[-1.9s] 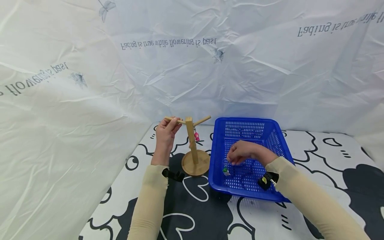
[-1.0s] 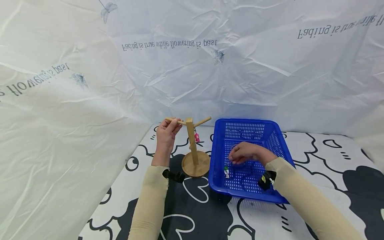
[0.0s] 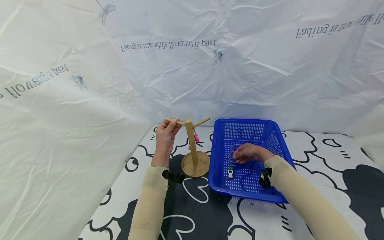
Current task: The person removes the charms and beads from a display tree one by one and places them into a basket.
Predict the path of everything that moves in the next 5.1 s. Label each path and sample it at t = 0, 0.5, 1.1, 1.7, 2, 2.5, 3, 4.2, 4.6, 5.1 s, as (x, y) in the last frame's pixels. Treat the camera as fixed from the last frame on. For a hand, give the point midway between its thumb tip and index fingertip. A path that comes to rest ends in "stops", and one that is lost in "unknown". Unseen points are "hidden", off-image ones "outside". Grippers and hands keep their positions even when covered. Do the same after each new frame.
right hand: (236, 158) (236, 161) (234, 162) (235, 163) (235, 163) (235, 161) (235, 154) (220, 127) (212, 119) (208, 117)

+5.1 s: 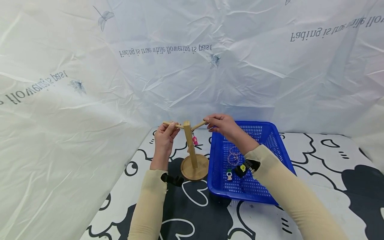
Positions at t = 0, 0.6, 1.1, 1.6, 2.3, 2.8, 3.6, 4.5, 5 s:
left hand: (174, 123) (174, 123) (175, 121) (180, 117) (185, 115) (189, 114) (190, 114) (177, 124) (178, 133)
right hand: (206, 119) (206, 123) (206, 126) (200, 133) (190, 139) (188, 138) stops

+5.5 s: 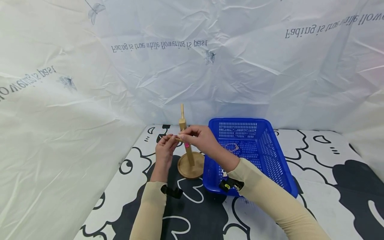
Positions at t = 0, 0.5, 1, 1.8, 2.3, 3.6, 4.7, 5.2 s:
right hand: (181, 137) (181, 136) (182, 135) (190, 130) (188, 131) (186, 132) (186, 135) (186, 136)

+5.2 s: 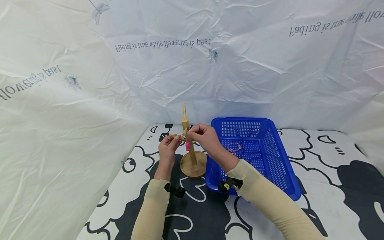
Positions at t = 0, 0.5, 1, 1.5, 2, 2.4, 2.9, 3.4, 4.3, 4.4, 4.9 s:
pink charm keychain: (188, 145) (188, 146) (189, 147) (189, 147) (190, 148) (194, 148) (206, 145) (214, 148) (225, 156) (225, 156) (227, 158)
right hand: (188, 134) (188, 135) (188, 136) (188, 136) (189, 136) (193, 136) (205, 134) (215, 138) (226, 147) (227, 147) (229, 151)

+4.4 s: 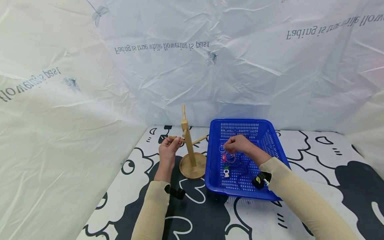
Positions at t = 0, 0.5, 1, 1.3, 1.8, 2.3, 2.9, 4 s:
right hand: (226, 148) (228, 153) (231, 155) (231, 153) (234, 152) (234, 153) (235, 152) (237, 153)

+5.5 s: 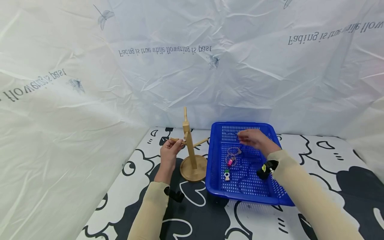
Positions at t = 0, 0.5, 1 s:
right hand: (239, 134) (244, 131) (260, 148)

